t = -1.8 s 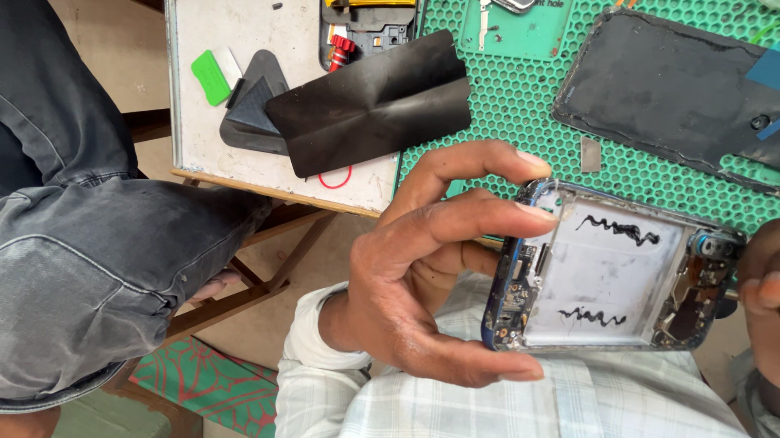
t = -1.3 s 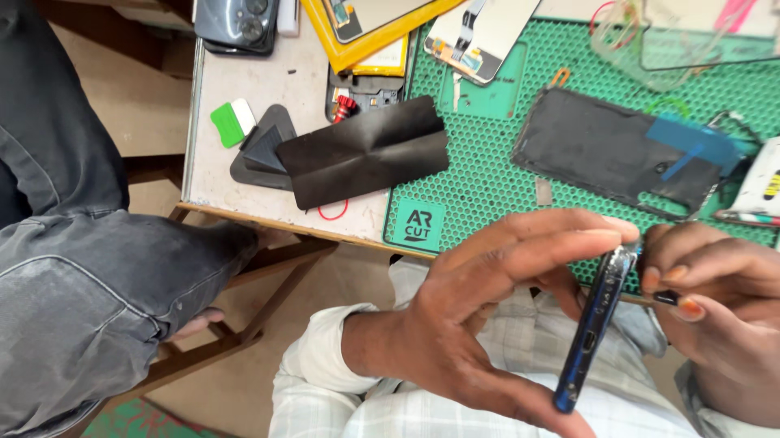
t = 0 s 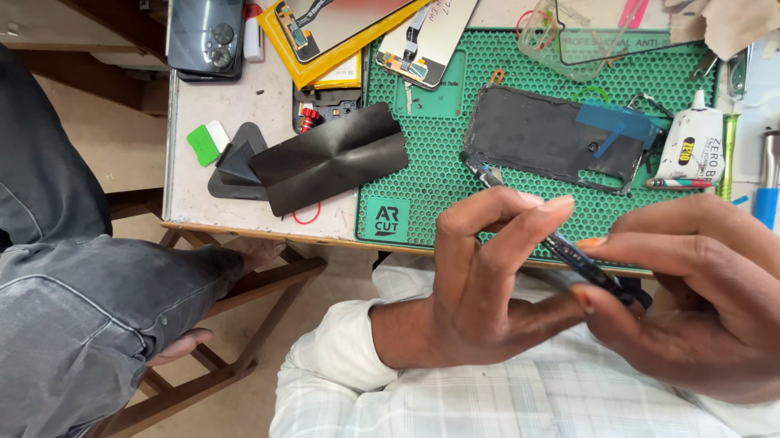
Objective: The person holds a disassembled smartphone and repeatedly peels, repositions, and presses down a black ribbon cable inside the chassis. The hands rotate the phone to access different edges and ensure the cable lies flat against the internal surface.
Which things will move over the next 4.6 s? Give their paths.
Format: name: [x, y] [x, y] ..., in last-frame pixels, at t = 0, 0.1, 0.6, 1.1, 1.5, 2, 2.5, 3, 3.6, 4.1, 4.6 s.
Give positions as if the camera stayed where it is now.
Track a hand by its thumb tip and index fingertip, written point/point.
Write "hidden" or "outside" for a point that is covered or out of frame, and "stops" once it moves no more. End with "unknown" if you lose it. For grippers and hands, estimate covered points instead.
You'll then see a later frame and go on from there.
blue disassembled smartphone chassis: [558, 241] [560, 241] [555, 242] [553, 245] [551, 243] [541, 245] [567, 257] [575, 230] [482, 205] [465, 210] [474, 216]
black ribbon cable: [697, 319] [706, 324] hidden hidden hidden [641, 327] [683, 329] [696, 300] [656, 251] [629, 218] [621, 238]
left hand: [618, 301]/[558, 205] [608, 300]/[563, 207] [554, 290]/[549, 252] [553, 292]/[554, 261] [558, 306]/[546, 266] [530, 287]/[517, 262] [575, 277]/[570, 244] [616, 267]/[600, 215] [457, 221]/[459, 90] [402, 212]/[452, 100] [391, 272]/[445, 106]
right hand: [585, 294]/[616, 244] [584, 283]/[610, 241] [590, 289]/[607, 249] [582, 298]/[596, 265] [581, 293]/[587, 261] [548, 286]/[572, 245] [583, 278]/[608, 243] [607, 242]/[633, 221] [608, 202]/[578, 176] [637, 214]/[575, 190] [625, 253]/[591, 197]

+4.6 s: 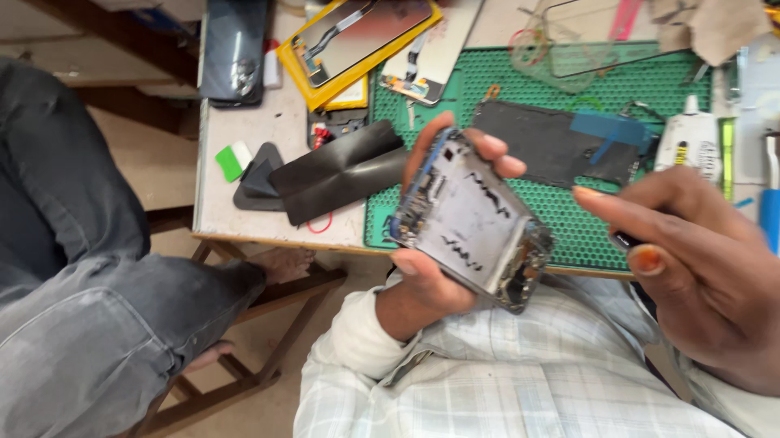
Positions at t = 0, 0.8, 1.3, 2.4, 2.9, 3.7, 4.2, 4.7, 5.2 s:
blue disassembled smartphone chassis: [473, 221] [543, 244] [547, 245] [542, 248] [541, 249] [548, 228] [545, 228] [574, 252] [593, 257]
black ribbon cable: [626, 242] [578, 265] [586, 267] [593, 270] [597, 271] hidden hidden hidden [593, 242]
left hand: [393, 273]/[446, 122] [529, 374]/[460, 178] [545, 371]/[465, 187] [568, 375]/[469, 185] [569, 375]/[469, 185] [595, 311]/[494, 185] [596, 312]/[484, 192] [573, 272]/[559, 239] [580, 285]/[599, 265]
right hand: [630, 257]/[596, 202] [533, 291]/[529, 265] [539, 308]/[538, 273] [542, 340]/[544, 279] [544, 351]/[552, 281] [533, 270]/[559, 246] [541, 286]/[557, 250] [583, 253]/[609, 238] [592, 292]/[631, 254]

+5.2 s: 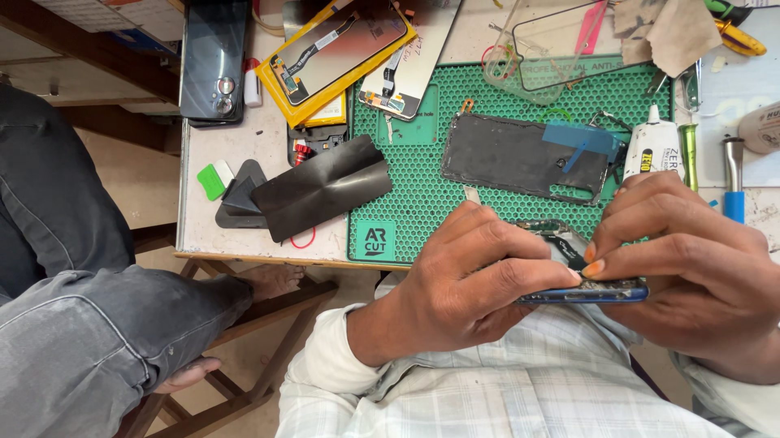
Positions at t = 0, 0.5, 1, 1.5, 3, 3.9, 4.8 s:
blue disassembled smartphone chassis: [567, 265] [562, 268] [564, 271] [521, 225] [517, 247] [519, 265] [537, 276]
black ribbon cable: [567, 251] [567, 256] [578, 257] hidden [541, 250] [545, 266] [558, 278]
left hand: [557, 293]/[570, 274] [557, 302]/[578, 281] [557, 297]/[576, 286] [572, 327]/[468, 192] [562, 352]/[480, 227] [554, 372]/[493, 285] [553, 341]/[554, 332]
right hand: [569, 298]/[602, 261] [574, 309]/[603, 274] [571, 322]/[610, 293] [514, 299]/[551, 261] [522, 329]/[529, 306] [538, 322]/[547, 315] [563, 357]/[570, 337]

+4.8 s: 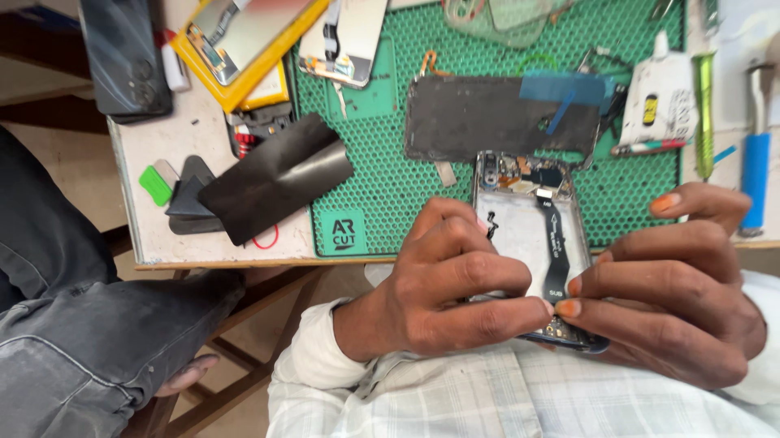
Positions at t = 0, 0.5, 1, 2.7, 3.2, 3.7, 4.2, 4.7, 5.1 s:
blue disassembled smartphone chassis: [530, 246] [529, 231] [537, 230] [518, 166] [519, 151] [566, 153] [557, 214] [544, 254] [545, 256]
black ribbon cable: [555, 247] [557, 230] [561, 228] hidden hidden [588, 158] [581, 216] [562, 250] [566, 246]
left hand: [550, 320]/[549, 313] [533, 291]/[550, 297] [550, 290]/[547, 287] [498, 218]/[482, 179] [515, 227]/[523, 206] [536, 271]/[559, 271] [548, 305]/[563, 313] [555, 314]/[557, 309] [540, 294]/[560, 308]
right hand: [563, 332]/[569, 313] [571, 305]/[576, 287] [556, 292]/[581, 278] unknown

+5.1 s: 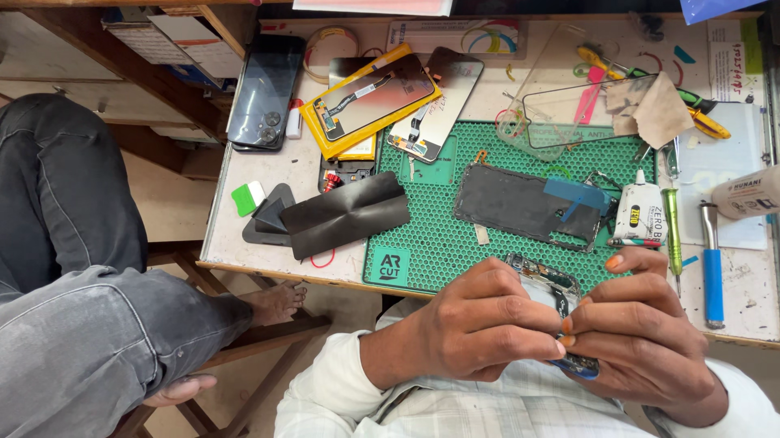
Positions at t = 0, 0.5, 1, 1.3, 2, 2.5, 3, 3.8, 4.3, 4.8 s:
blue disassembled smartphone chassis: [546, 310] [548, 310] [553, 307] [555, 308] [552, 311] [548, 303] [549, 293] [511, 275] [509, 295] [498, 298]
black ribbon cable: [562, 304] [563, 308] [565, 304] [566, 305] [563, 302] [559, 299] [542, 298] [508, 296] [518, 312] [587, 318]
left hand: [540, 341]/[557, 346] [550, 346]/[561, 342] [562, 345]/[562, 336] [560, 343]/[573, 340] [535, 316]/[509, 329] [532, 328]/[505, 330] [541, 307]/[506, 293] [505, 371]/[446, 239] [533, 403]/[472, 250] [507, 409]/[446, 253]
right hand: [547, 344]/[566, 337] [548, 339]/[578, 331] [558, 325]/[583, 321] [552, 334]/[581, 323] [557, 341]/[581, 325] [544, 332]/[573, 319] [547, 308]/[570, 296] [494, 346]/[517, 288] [511, 324]/[528, 301] [607, 321]/[587, 287]

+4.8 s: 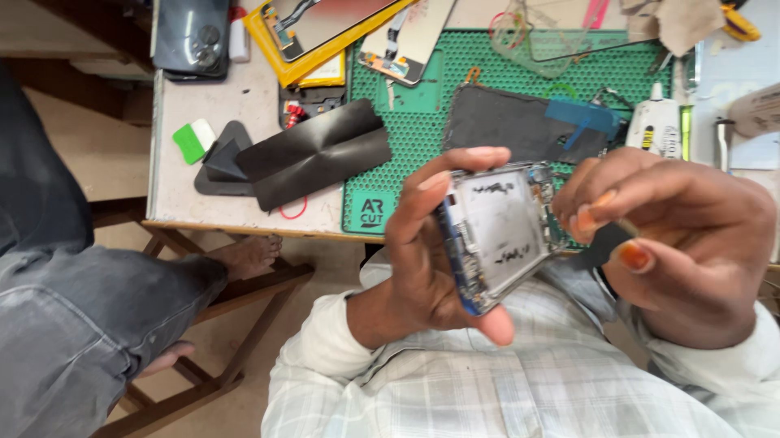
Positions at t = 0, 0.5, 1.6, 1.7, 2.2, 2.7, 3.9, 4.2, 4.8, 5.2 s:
blue disassembled smartphone chassis: [500, 234] [485, 277] [468, 295] [472, 290] [477, 297] [489, 326] [489, 276] [517, 280] [532, 299] [536, 297]
black ribbon cable: [600, 249] [618, 281] [591, 309] [604, 305] [595, 332] [587, 357] [523, 307] [504, 292] hidden hidden
left hand: [507, 349]/[439, 185] [428, 389]/[430, 210] [387, 369]/[442, 211] [395, 362]/[446, 202] [406, 357]/[462, 206] [381, 312]/[475, 223] [418, 237]/[516, 190] [467, 248]/[510, 212] [526, 286]/[526, 248] [528, 288]/[529, 250]
right hand: [624, 252]/[600, 215] [652, 251]/[626, 235] [601, 288]/[585, 264] [608, 292]/[600, 256] [577, 314]/[577, 276] [612, 320]/[598, 294] [630, 308]/[615, 300] [539, 259]/[536, 247] [539, 282]/[549, 262] [529, 282]/[544, 269]

